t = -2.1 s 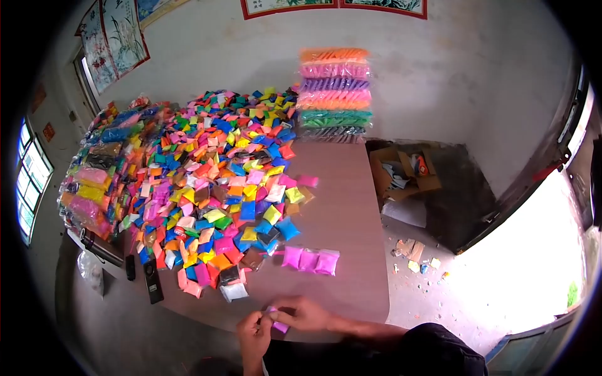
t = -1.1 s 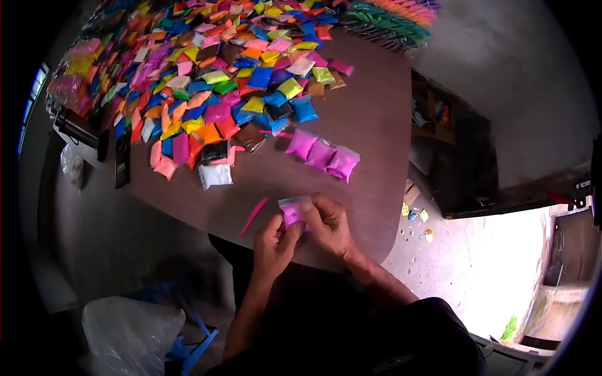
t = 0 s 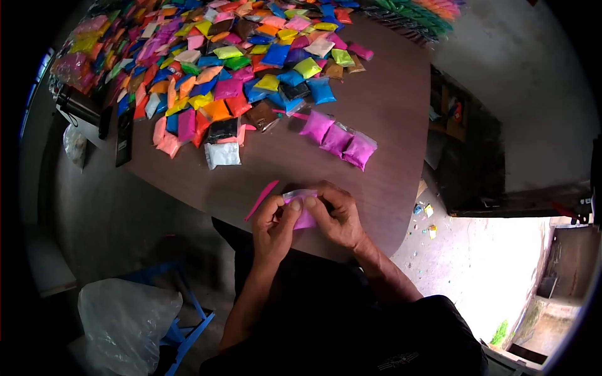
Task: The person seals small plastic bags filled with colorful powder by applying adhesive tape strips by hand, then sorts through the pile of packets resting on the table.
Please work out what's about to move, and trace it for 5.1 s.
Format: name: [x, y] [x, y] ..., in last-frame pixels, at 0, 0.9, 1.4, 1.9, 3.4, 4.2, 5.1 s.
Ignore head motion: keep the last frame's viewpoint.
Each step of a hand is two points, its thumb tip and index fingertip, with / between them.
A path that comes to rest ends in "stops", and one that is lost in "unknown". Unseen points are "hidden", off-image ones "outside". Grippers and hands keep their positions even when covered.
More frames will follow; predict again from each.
small bag of pink powder: [302, 210] [310, 195] [310, 193] [308, 195] [304, 205] [304, 203] [302, 198]
left hand: [297, 202]/[294, 209] [308, 205]/[307, 205] [310, 206]/[308, 201] [312, 209]/[307, 203] [302, 206]/[302, 202] [299, 208]/[300, 200] [308, 212]/[304, 198]

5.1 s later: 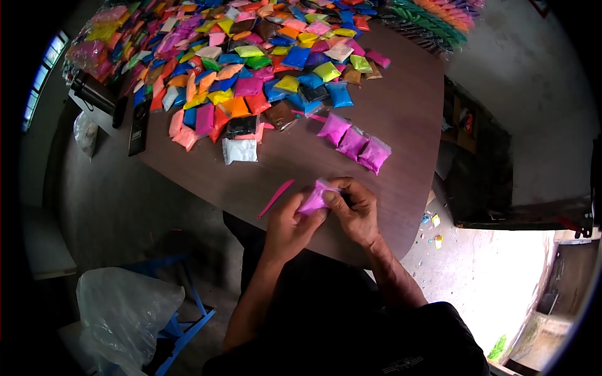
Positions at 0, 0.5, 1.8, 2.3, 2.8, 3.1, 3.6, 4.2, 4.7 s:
small bag of pink powder: [317, 197] [318, 195] [315, 203] [314, 211] [318, 208] [326, 208] [328, 217] stops
thin pink plastic tool: [277, 197] [277, 197] hidden hidden hidden [278, 195] [297, 217] [310, 225] [310, 228]
left hand: [322, 211]/[319, 198] [326, 211]/[320, 192] [314, 199]/[314, 198] [312, 205]/[313, 200] [309, 208]/[300, 197] [279, 207]/[273, 199] [293, 225]/[290, 221] [306, 234]/[303, 232] [306, 234]/[302, 232]
right hand: [326, 193]/[326, 188] [328, 191]/[324, 188] [325, 198]/[322, 194] [321, 204]/[321, 201] [328, 198]/[329, 195] [341, 199]/[342, 190] [341, 220]/[345, 207] [336, 222]/[336, 210] [337, 224]/[336, 212]

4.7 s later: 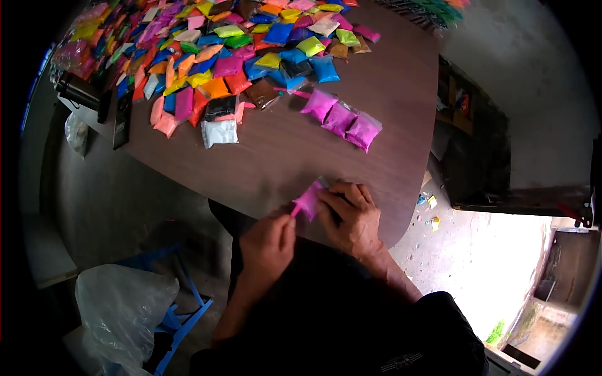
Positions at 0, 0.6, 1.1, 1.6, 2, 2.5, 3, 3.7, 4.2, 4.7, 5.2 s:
small bag of pink powder: [310, 200] [311, 201] [313, 198] [313, 198] [310, 200] [311, 205] [421, 179] [441, 180] [445, 185] [450, 192] [450, 196]
thin pink plastic tool: [295, 211] [294, 209] [299, 203] [293, 174] [291, 176] [283, 177] [380, 229] [382, 242] [353, 221] [382, 232] [394, 249]
left hand: [291, 219]/[286, 216] [289, 213]/[285, 211] [294, 209]/[294, 204] [289, 176]/[288, 174] [288, 179]/[287, 178] [278, 181]/[275, 178] [373, 232]/[381, 229] [374, 246]/[377, 247] [348, 226]/[352, 223] [377, 235]/[379, 234] [386, 252]/[388, 250]
right hand: [325, 206]/[323, 194] [323, 205]/[325, 193] [315, 220]/[315, 209] [323, 219]/[319, 210] [327, 220]/[321, 213] [327, 224]/[321, 219] [426, 199]/[427, 191] [446, 200]/[446, 193] [448, 203]/[450, 196] [454, 209]/[455, 205] [454, 213]/[455, 207]

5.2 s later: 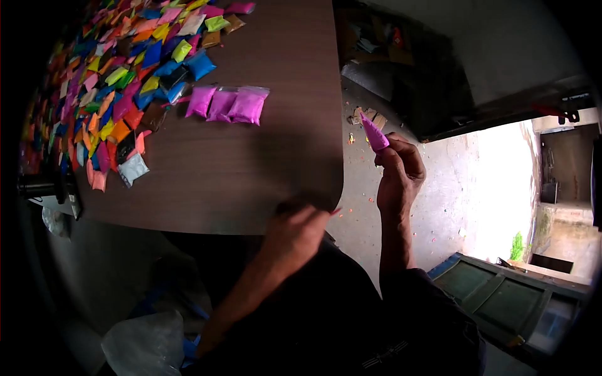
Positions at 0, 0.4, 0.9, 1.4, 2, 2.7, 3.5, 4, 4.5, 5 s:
small bag of pink powder: [374, 133] [376, 143] [339, 165] [211, 190] [211, 188] [212, 188] [215, 187] [218, 185] [214, 190] [215, 189]
thin pink plastic tool: [330, 215] [282, 163] [291, 175] [200, 181] [203, 189] [190, 189] [208, 196] [211, 186] [207, 193] [214, 209]
left hand: [322, 222]/[323, 220] [279, 168]/[278, 160] [282, 178]/[281, 171] [198, 192]/[196, 188] [200, 194]/[196, 191] [189, 194]/[185, 191] [208, 200]/[203, 197] [207, 187]/[203, 184] [203, 200]/[198, 197] [214, 215]/[208, 212]
right hand: [388, 151]/[386, 144] [390, 159]/[389, 152] [353, 176]/[351, 174] [222, 192]/[219, 179] [229, 204]/[216, 190] [228, 202]/[220, 192] [229, 199]/[223, 185] [230, 201]/[224, 189] [230, 197]/[222, 186] [229, 194]/[219, 178]

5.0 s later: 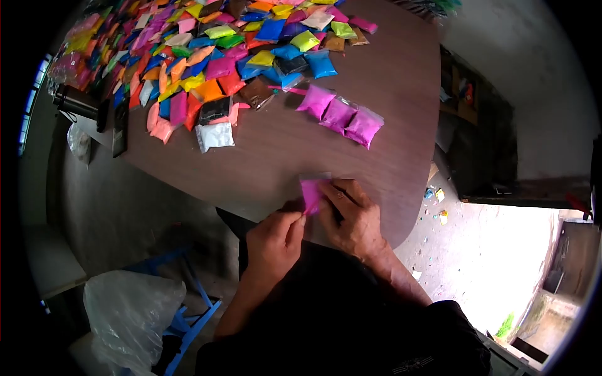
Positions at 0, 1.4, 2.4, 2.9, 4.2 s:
small bag of pink powder: [313, 194] [313, 194] [343, 114] stops
thin pink plastic tool: [306, 212] [298, 189] [261, 160] [262, 160] hidden
left hand: [302, 218]/[299, 213] [294, 190]/[289, 190] [260, 168]/[255, 166] [261, 167]/[256, 166] [260, 178]/[257, 165]
right hand: [325, 203]/[323, 186] [321, 209]/[318, 194] [335, 127]/[335, 113] [337, 122]/[337, 108] [210, 131]/[201, 117]

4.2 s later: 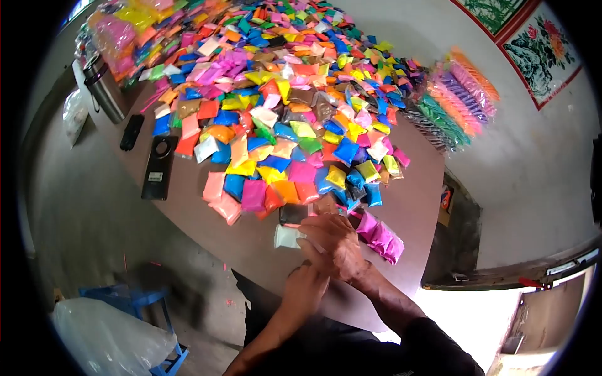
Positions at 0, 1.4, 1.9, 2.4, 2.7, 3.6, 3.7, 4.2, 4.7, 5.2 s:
yellow powder packet: [336, 177] [336, 177] [336, 177] [336, 177] [336, 177] [336, 177] [336, 177] [336, 177] [315, 138] [319, 145]
left hand: [325, 279]/[327, 270] [326, 261]/[333, 245] [324, 268]/[327, 252] [327, 267]/[330, 257] [331, 265]/[334, 254] [332, 263]/[336, 255] [331, 265]/[335, 255] [333, 269]/[332, 259] [341, 261]/[343, 253] [331, 263]/[335, 256]
right hand: [306, 241]/[304, 229] [336, 78]/[332, 68] [365, 84]/[364, 72] [371, 91]/[369, 79] [382, 104]/[386, 91] [383, 126]/[389, 114] [382, 125]/[390, 114] [336, 108]/[340, 93] [319, 163]/[315, 143] [352, 188]/[349, 171]

